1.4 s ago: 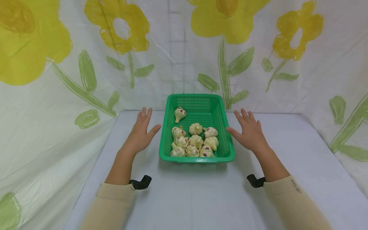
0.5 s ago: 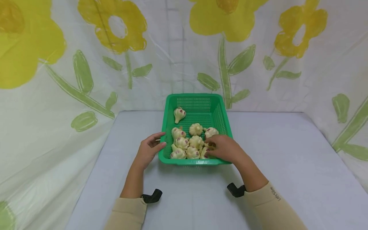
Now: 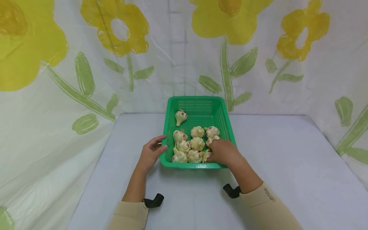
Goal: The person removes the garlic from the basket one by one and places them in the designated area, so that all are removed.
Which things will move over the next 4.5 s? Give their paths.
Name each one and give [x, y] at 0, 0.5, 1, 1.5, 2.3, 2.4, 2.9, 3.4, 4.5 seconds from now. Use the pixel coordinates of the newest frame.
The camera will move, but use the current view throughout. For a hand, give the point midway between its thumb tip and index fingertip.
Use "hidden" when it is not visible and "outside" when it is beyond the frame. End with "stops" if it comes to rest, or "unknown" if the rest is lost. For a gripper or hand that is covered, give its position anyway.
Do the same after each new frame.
white garlic bulb with purple marks: [207, 156] [206, 152] [204, 148] [204, 144] [206, 141] [207, 140] [208, 138] [210, 138] [219, 131]
right hand: [207, 160] [202, 156] [201, 148] [202, 143] [204, 140] [205, 139] [207, 138] [207, 137] [219, 131]

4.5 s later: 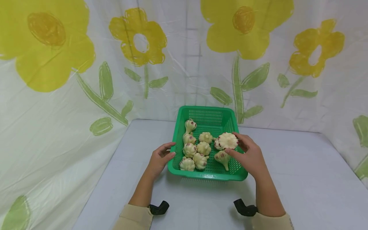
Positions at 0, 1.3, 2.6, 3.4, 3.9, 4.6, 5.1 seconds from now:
white garlic bulb with purple marks: [228, 141] [263, 139] [264, 145] [259, 149] stops
right hand: [227, 141] [262, 138] [263, 146] [259, 150] stops

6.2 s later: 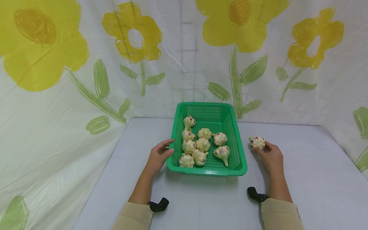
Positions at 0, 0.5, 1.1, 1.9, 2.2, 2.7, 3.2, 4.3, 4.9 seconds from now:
white garlic bulb with long stem: [222, 153] [222, 153] [222, 153] [222, 153] [218, 152] [216, 156] [213, 158] [211, 154] [210, 151]
right hand: [258, 145] [259, 141] [240, 130] [214, 145] [212, 150] [213, 154] [214, 164] [208, 155] [208, 151]

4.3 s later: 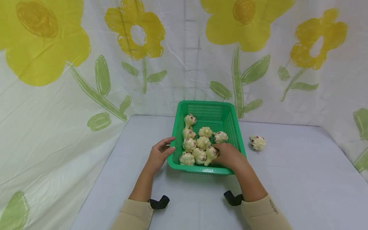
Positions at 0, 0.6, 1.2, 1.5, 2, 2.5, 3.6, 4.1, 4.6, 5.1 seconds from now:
white garlic bulb with long stem: [212, 153] [211, 150] [212, 145] [214, 141] [226, 132] [260, 125] [284, 143] [282, 145] [279, 144] [274, 143]
right hand: [209, 154] [208, 150] [209, 144] [211, 140] [224, 130] [258, 124] [282, 144] [281, 145] [278, 144] [277, 142]

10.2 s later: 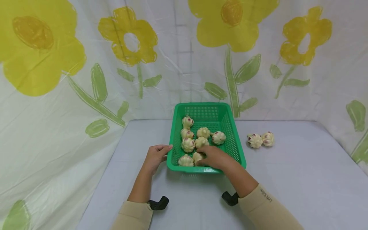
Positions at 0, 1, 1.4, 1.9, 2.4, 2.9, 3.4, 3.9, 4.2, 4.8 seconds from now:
white garlic bulb with purple marks: [198, 158] [199, 159] [199, 159] [199, 157] [196, 152] [196, 148] [197, 144] [198, 143] [199, 142] [216, 131]
right hand: [194, 158] [195, 162] [195, 160] [195, 157] [192, 153] [192, 148] [194, 144] [195, 143] [197, 142] [215, 130]

